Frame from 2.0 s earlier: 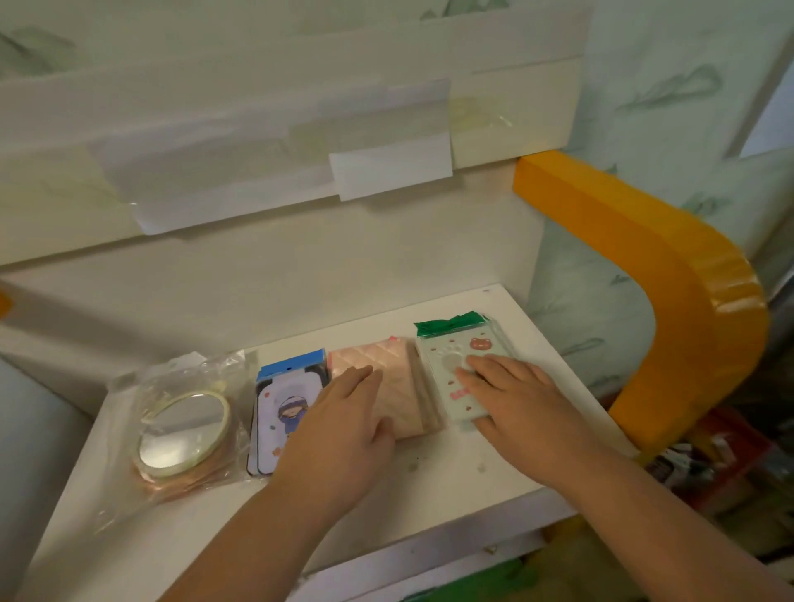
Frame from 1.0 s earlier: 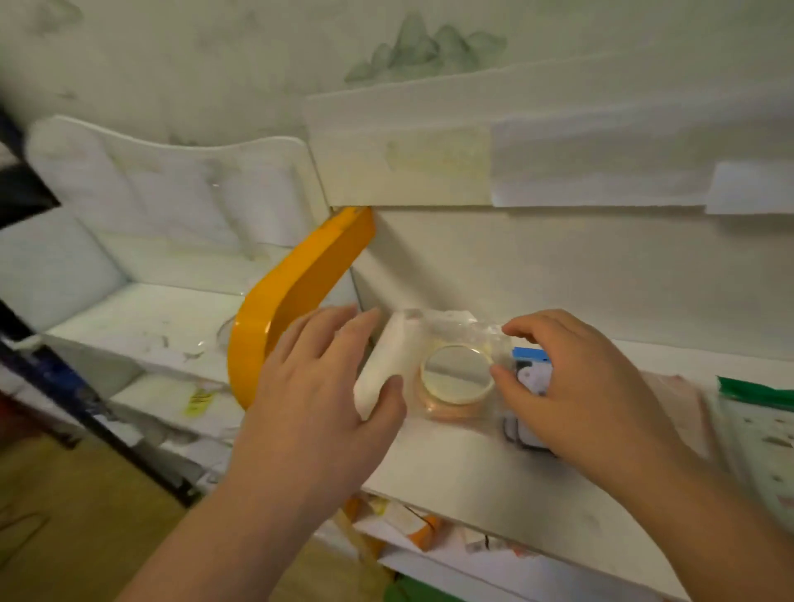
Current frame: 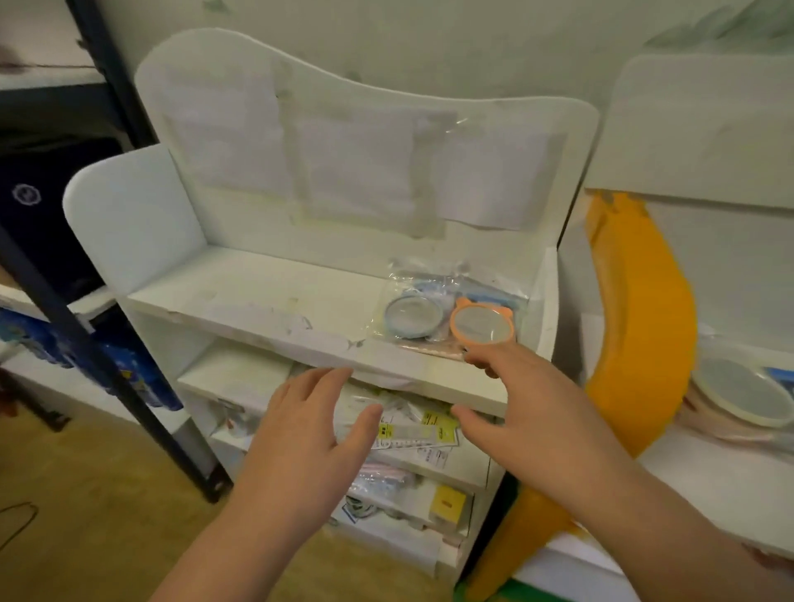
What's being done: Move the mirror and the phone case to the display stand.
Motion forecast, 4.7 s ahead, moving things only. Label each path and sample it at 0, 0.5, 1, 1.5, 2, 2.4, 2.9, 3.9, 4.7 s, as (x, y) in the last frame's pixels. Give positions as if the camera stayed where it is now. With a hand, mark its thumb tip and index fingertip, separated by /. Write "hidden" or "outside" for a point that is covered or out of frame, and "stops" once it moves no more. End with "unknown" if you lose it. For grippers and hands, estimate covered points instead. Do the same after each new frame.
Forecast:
blue bear-ear mirror in clear bag: (413, 315) (413, 315) (407, 312) (339, 288) (332, 269) (332, 266) (320, 250) (700, 477) outside
cartoon phone case with blue header: hidden (435, 298) (435, 298) (420, 300) (393, 290) (390, 285) (394, 262) outside outside
left hand: (376, 398)/(355, 353) (383, 327)/(366, 305) (401, 305)/(383, 298) (330, 288)/(338, 286) (321, 267)/(333, 269) (320, 264)/(332, 265) (314, 254)/(316, 248) (663, 489)/(644, 467) outside
right hand: (448, 404)/(453, 346) (421, 335)/(428, 302) (417, 324)/(430, 299) (379, 318)/(393, 303) (360, 312)/(384, 298) (370, 318)/(395, 295) (408, 283)/(401, 281) outside outside

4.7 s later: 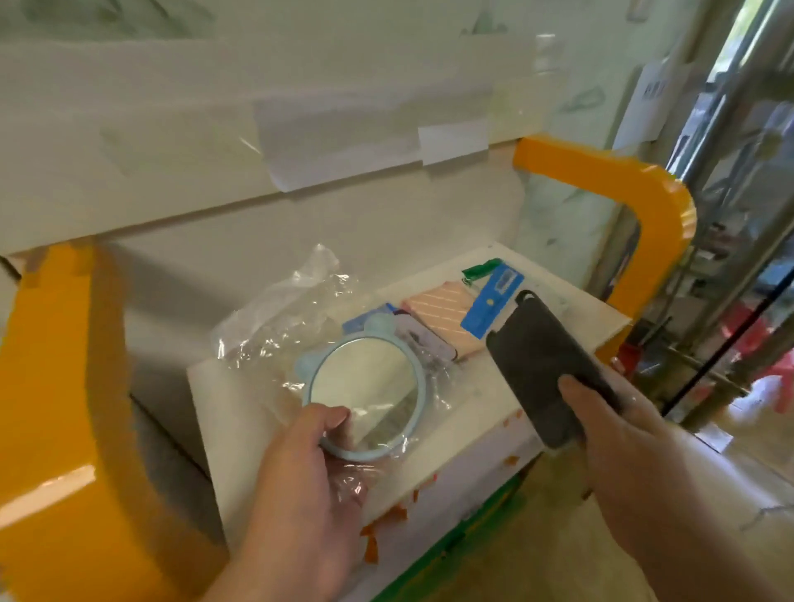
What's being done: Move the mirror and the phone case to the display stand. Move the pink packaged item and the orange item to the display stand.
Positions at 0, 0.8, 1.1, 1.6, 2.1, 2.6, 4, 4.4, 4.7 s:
blue bear-ear mirror in clear bag: (365, 395) (307, 393) (313, 367) (315, 369) (319, 363) (323, 352) stops
cartoon phone case with blue header: (543, 364) (404, 339) stops
left hand: (349, 409)/(343, 411) (303, 383)/(308, 377) (301, 364)/(299, 358) (303, 361)/(253, 336) (308, 359)/(273, 342) (302, 323)/(265, 301) outside outside outside
right hand: (569, 379)/(551, 375) (404, 389)/(394, 330) (429, 377)/(405, 317) (433, 351)/(413, 312) (433, 347)/(413, 312) (395, 329)/(376, 308) outside outside outside

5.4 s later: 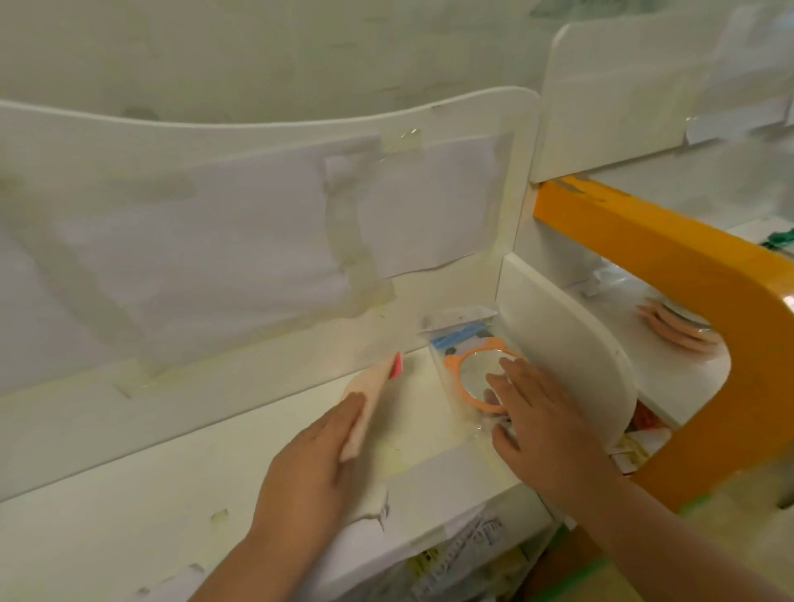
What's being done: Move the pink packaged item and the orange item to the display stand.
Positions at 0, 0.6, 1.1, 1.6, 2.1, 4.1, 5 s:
pink quilted packaged item: (370, 400) (297, 448) (369, 394) (696, 428) outside outside outside
orange bear-ear mirror in clear bag: (489, 377) (488, 373) (586, 403) outside outside (704, 287) (722, 272)
left hand: (353, 452)/(369, 393) (288, 463)/(287, 430) (359, 406)/(352, 363) (723, 454)/(691, 388) outside outside outside
right hand: (500, 431)/(494, 389) (507, 409)/(503, 378) (632, 429)/(622, 393) outside outside (785, 311)/(721, 277) outside

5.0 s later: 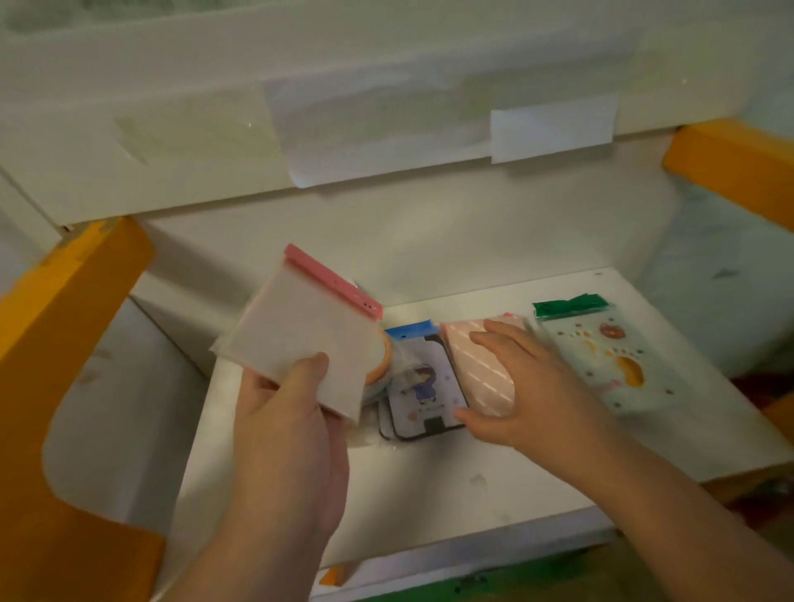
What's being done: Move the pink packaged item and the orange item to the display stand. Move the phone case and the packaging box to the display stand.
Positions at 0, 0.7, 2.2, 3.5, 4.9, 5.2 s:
pink quilted packaged item: (301, 334) (505, 355) hidden hidden hidden hidden
cartoon phone case with blue header: (106, 413) (106, 413) (106, 413) (93, 406) outside outside
pale green package with green header: hidden hidden hidden hidden (37, 402) outside
left hand: (320, 353)/(298, 309) (566, 406)/(540, 350) outside (58, 459)/(87, 414) outside outside
right hand: (456, 412)/(464, 326) (638, 458)/(648, 365) outside outside (32, 445)/(58, 404) outside

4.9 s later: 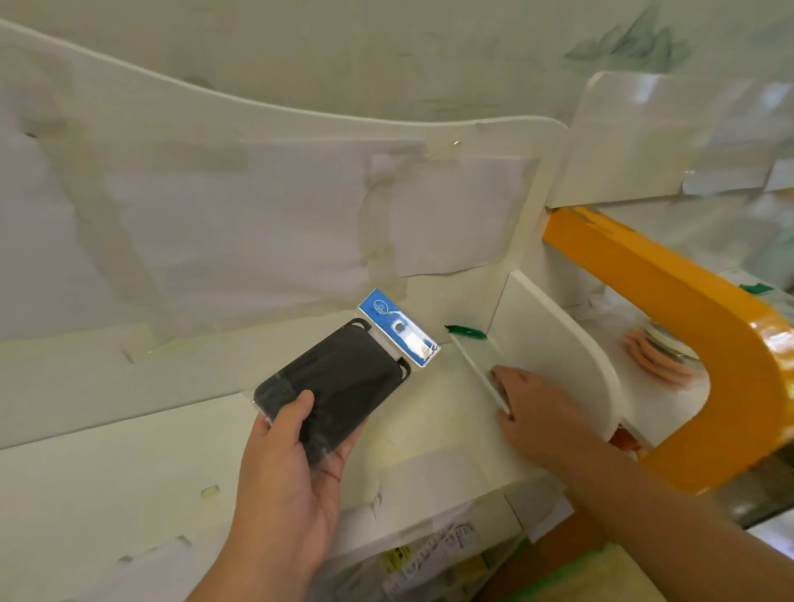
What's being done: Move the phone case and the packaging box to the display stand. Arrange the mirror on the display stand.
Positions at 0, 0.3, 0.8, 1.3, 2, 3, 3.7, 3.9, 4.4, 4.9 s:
orange bear-ear mirror in clear bag: (687, 315) (687, 315) (687, 315) (687, 315) (687, 315) (687, 315) (687, 315) (687, 315) (688, 315) (662, 325)
cartoon phone case with blue header: (337, 386) (341, 388) (576, 390) outside outside (729, 326) (736, 325) (737, 333) stops
pale green package with green header: (481, 366) (522, 371) (753, 498) outside outside (773, 316) outside stops
stack of bagged cream and orange mirrors: (664, 351) (664, 351) (664, 351) (664, 351) (664, 351) (664, 351) (664, 351) (664, 351) (664, 351) (670, 367)
left hand: (312, 393)/(316, 367) (324, 400)/(322, 367) (581, 420)/(567, 360) outside outside outside/(757, 334) outside/(780, 343) outside (762, 346)/(704, 332) (710, 330)/(645, 351)
right hand: (498, 403)/(490, 369) (547, 394)/(546, 389) outside outside outside outside outside outside (773, 312)/(742, 301) (721, 326)/(702, 317)

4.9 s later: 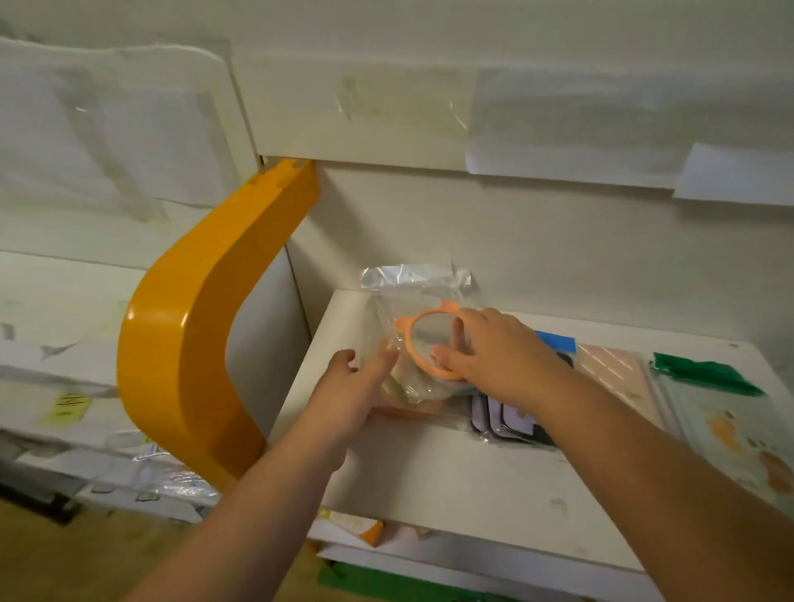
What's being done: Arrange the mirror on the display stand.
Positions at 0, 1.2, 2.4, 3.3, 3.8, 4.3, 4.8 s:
blue bear-ear mirror in clear bag: hidden (394, 374) (389, 382) (413, 366) (404, 376) (403, 364) (402, 365)
orange bear-ear mirror in clear bag: (440, 341) (405, 367) (391, 372) (413, 334) (405, 339) (404, 329) (405, 331)
stack of bagged cream and orange mirrors: (409, 387) (385, 382) (388, 401) (409, 382) (402, 391) (395, 382) (392, 383)
left hand: (393, 343)/(360, 349) (389, 379)/(373, 335) (393, 435)/(398, 398) (407, 310)/(399, 335) (405, 329)/(378, 326) (404, 317)/(377, 316) (402, 319)/(383, 331)
right hand: (433, 349)/(453, 341) (391, 360)/(407, 340) (390, 436)/(406, 427) (411, 317)/(419, 323) (398, 404)/(421, 320) (377, 390)/(412, 311) (377, 396)/(421, 299)

